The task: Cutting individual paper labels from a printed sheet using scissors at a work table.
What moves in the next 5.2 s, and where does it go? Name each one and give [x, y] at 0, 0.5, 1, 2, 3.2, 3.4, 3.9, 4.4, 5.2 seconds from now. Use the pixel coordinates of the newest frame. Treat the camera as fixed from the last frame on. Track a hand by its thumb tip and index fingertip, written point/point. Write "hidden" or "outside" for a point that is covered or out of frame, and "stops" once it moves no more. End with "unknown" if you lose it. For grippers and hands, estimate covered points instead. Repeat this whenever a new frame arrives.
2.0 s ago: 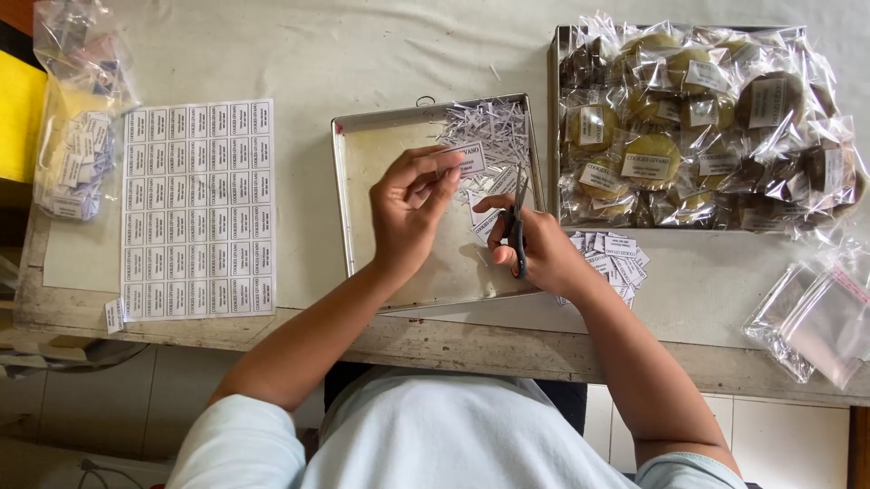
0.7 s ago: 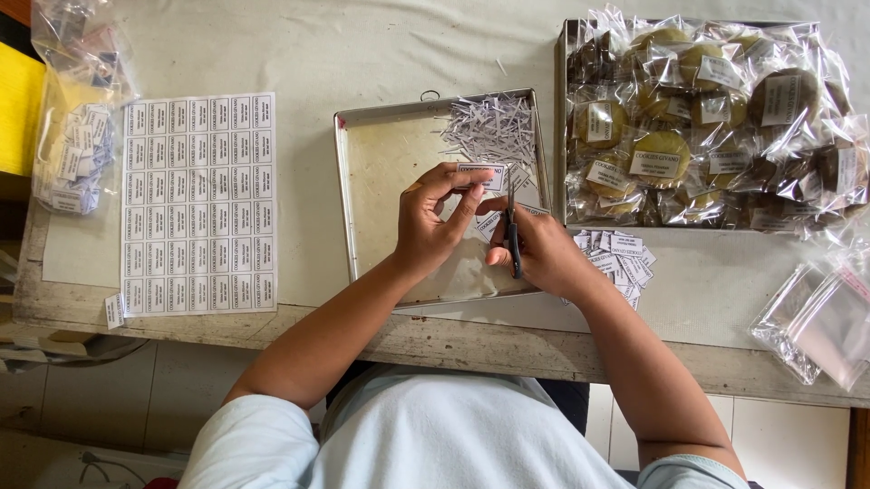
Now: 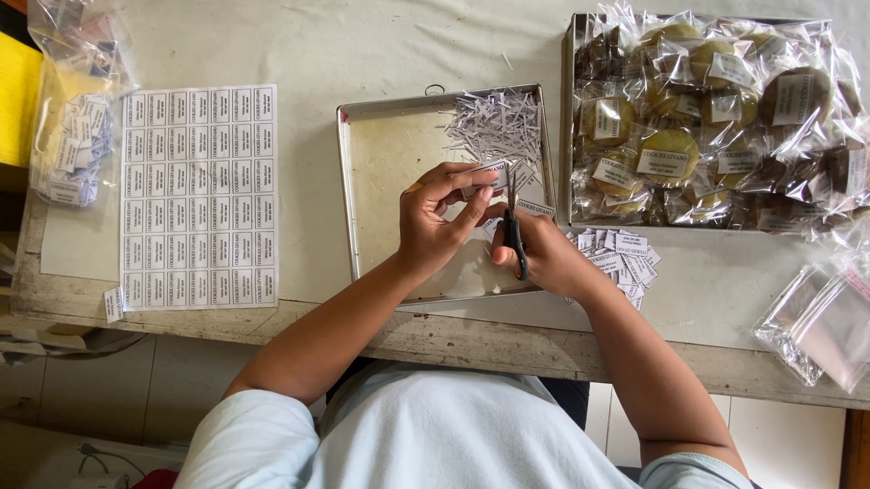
black-handled scissors: [513, 221] [511, 224] [515, 222] [515, 221] [517, 217] [519, 215] [565, 198] stops
small printed paper label: [484, 178] [483, 179] [488, 184] [486, 184] [485, 187] [485, 186] [497, 204] [503, 196] [510, 193]
left hand: [487, 190]/[493, 176] [489, 191]/[488, 178] [490, 196]/[491, 183] [487, 194]/[490, 180] [489, 197]/[492, 183] [489, 194]/[492, 180] [501, 211]/[505, 199] [500, 198]/[479, 185] [495, 202]/[511, 188]
right hand: [490, 257]/[485, 223] [495, 258]/[488, 229] [492, 259]/[485, 232] [494, 259]/[490, 234] [491, 252]/[495, 242] [493, 249]/[498, 240] [517, 206]/[522, 202] stops

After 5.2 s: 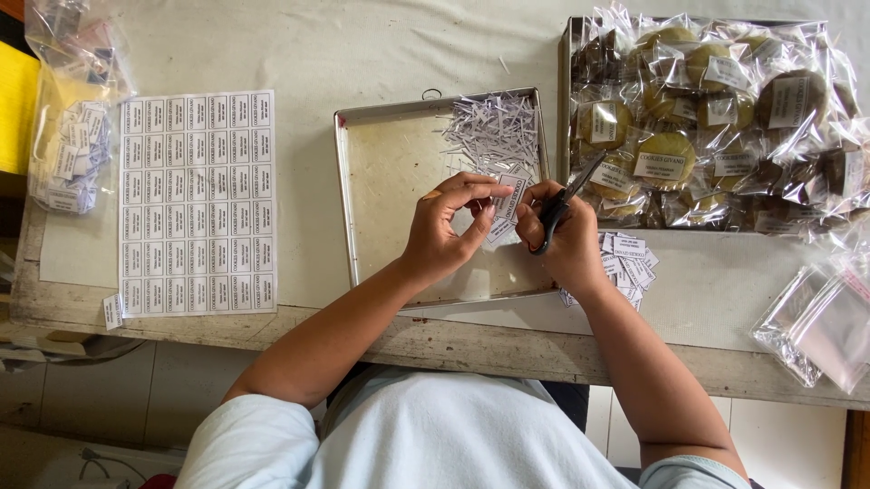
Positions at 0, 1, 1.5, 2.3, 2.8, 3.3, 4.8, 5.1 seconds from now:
black-handled scissors: [564, 200] [565, 200] [564, 202] [559, 208] [560, 207] [558, 209] [516, 220] [504, 229]
small printed paper label: [507, 198] [513, 198] [513, 197] [507, 204] [501, 203] [501, 202] [476, 174] [476, 173]
left hand: [492, 207]/[508, 193] [497, 209]/[504, 203] [496, 207]/[500, 207] [501, 209]/[509, 199] [496, 208]/[509, 198] [492, 210]/[509, 197] [481, 192]/[485, 175] [482, 191]/[483, 171]
right hand: [518, 206]/[522, 212] [519, 205]/[524, 211] [520, 204]/[524, 211] [513, 214]/[518, 216] [513, 211]/[518, 210] [511, 211]/[517, 213] [482, 250]/[488, 227] [479, 265]/[478, 235]

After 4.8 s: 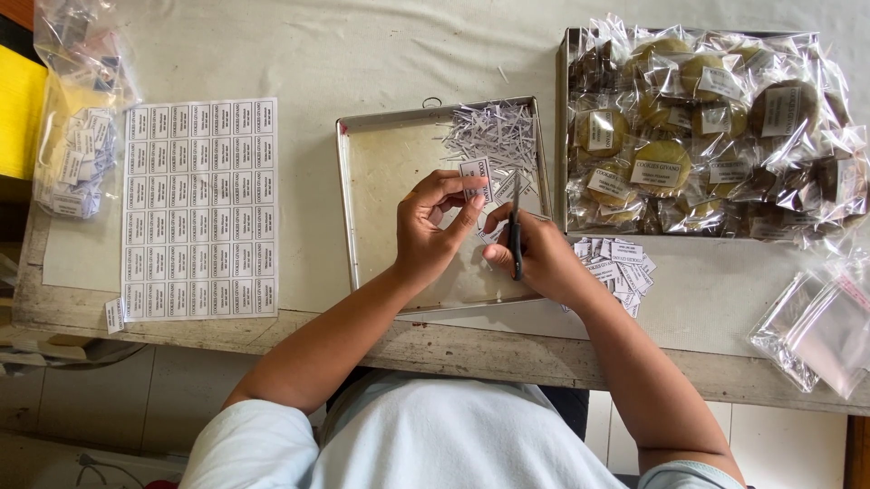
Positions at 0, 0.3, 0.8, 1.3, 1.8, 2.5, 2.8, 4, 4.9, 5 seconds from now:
small printed paper label: [476, 181] [475, 179] [480, 186] [480, 186] [481, 187] [480, 186] [479, 187] [484, 193] [490, 198] [490, 199]
left hand: [480, 198]/[484, 181] [481, 197]/[482, 178] [487, 205]/[488, 185] [489, 206]/[487, 185] [489, 205]/[489, 184] [489, 205]/[487, 183] [488, 206]/[485, 182] [494, 212]/[491, 184] [497, 218]/[499, 191] [498, 219]/[500, 191]
right hand: [481, 255]/[487, 232] [478, 270]/[477, 240] [484, 271]/[484, 246] [486, 271]/[487, 248] [488, 268]/[488, 242] [486, 269]/[485, 245] [486, 269]/[485, 245] [486, 258]/[502, 256] stops

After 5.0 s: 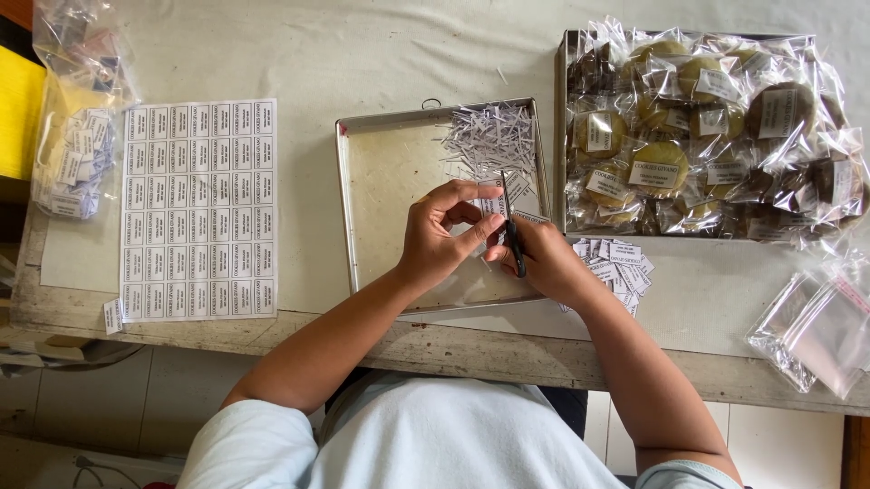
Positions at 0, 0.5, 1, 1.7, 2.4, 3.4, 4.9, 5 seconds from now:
black-handled scissors: [510, 224] [517, 222] [512, 225] [504, 232] [506, 233] [507, 233] [556, 212] [550, 216]
small printed paper label: [489, 200] [480, 188] [478, 191] [469, 196] [473, 200] [473, 202] [490, 219] [489, 219]
left hand: [497, 220]/[499, 192] [483, 202]/[479, 179] [489, 204]/[484, 190] [483, 199]/[480, 189] [488, 208]/[482, 193] [486, 208]/[481, 192] [499, 233]/[495, 177] [500, 237]/[495, 181]
right hand: [482, 255]/[503, 258] [486, 251]/[492, 239] [484, 257]/[491, 239] [484, 274]/[489, 250] [486, 274]/[490, 254] [485, 270]/[490, 255] [506, 221]/[513, 211] [503, 223]/[511, 220]

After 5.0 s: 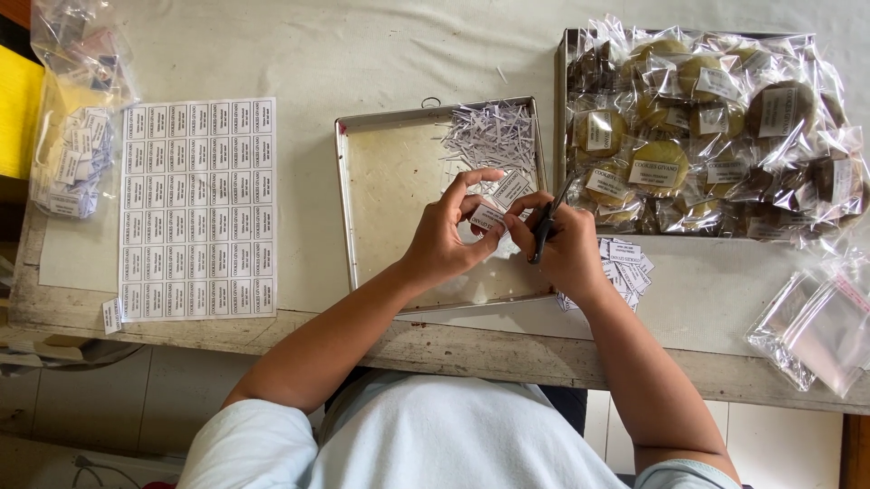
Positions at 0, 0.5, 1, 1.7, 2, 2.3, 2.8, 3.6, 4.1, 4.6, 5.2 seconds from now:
black-handled scissors: [551, 215] [559, 206] [546, 217] [505, 229] [506, 230] [506, 230] [506, 230] [507, 227] stops
small printed paper label: [489, 217] [495, 213] [491, 191] [481, 182] [481, 181] [481, 182] [482, 185] [481, 185] [485, 189] [490, 195] [493, 197]
left hand: [500, 236]/[495, 179] [499, 214]/[494, 212] [488, 201]/[497, 191] [486, 204]/[482, 179] [487, 204]/[480, 179] [487, 205]/[480, 179] [488, 208]/[481, 181] [488, 207]/[481, 181] [489, 211]/[484, 184] [493, 217]/[490, 189] [496, 221]/[495, 195]
right hand: [503, 222]/[511, 219] [507, 215]/[518, 217] [504, 220]/[509, 217] [483, 272]/[487, 247] [485, 273]/[487, 248] [486, 273]/[487, 251] [488, 270]/[490, 253] [484, 268]/[490, 256] [486, 263]/[493, 252] [488, 260]/[499, 254] [489, 255]/[504, 256]

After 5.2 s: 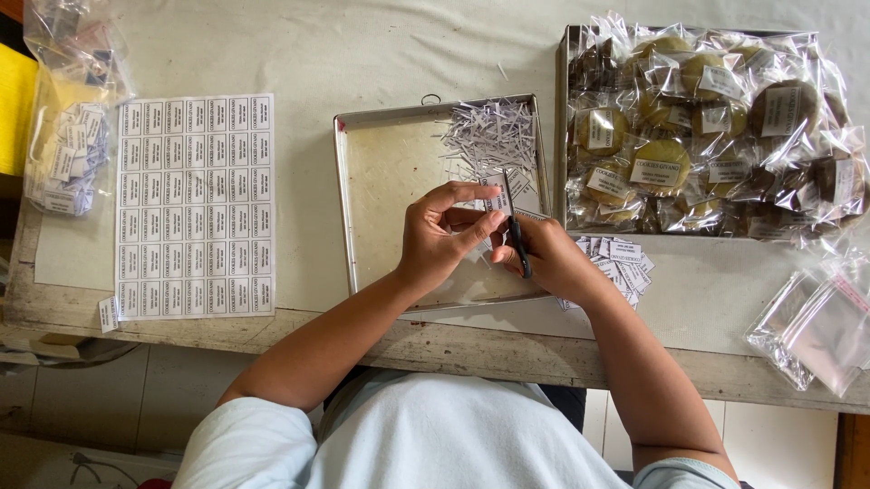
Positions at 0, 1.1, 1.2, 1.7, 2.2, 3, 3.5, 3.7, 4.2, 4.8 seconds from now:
black-handled scissors: [514, 223] [598, 201] [627, 211] [663, 218] [579, 221] [570, 220] [573, 209] [532, 227] [505, 234] [505, 234]
small printed paper label: [495, 197] [537, 214] hidden hidden hidden hidden hidden hidden hidden hidden
small printed paper label: [531, 217] [531, 217] [531, 217] [531, 217] [523, 240] [511, 217] [501, 211] [477, 196] stops
left hand: [497, 220]/[496, 194] [503, 222]/[502, 186] [508, 228]/[497, 206] [511, 260]/[522, 242] [513, 252]/[521, 236] [501, 217]/[492, 212] [499, 211]/[511, 209] [489, 203]/[488, 190] stops
right hand: [489, 255]/[505, 256] [543, 212]/[551, 205] [591, 231]/[596, 227] [622, 239]/[627, 227] [542, 225]/[552, 217] [519, 220]/[527, 219] [518, 210]/[522, 211] [492, 253]/[500, 227] [486, 270]/[488, 246] [482, 273]/[485, 246]

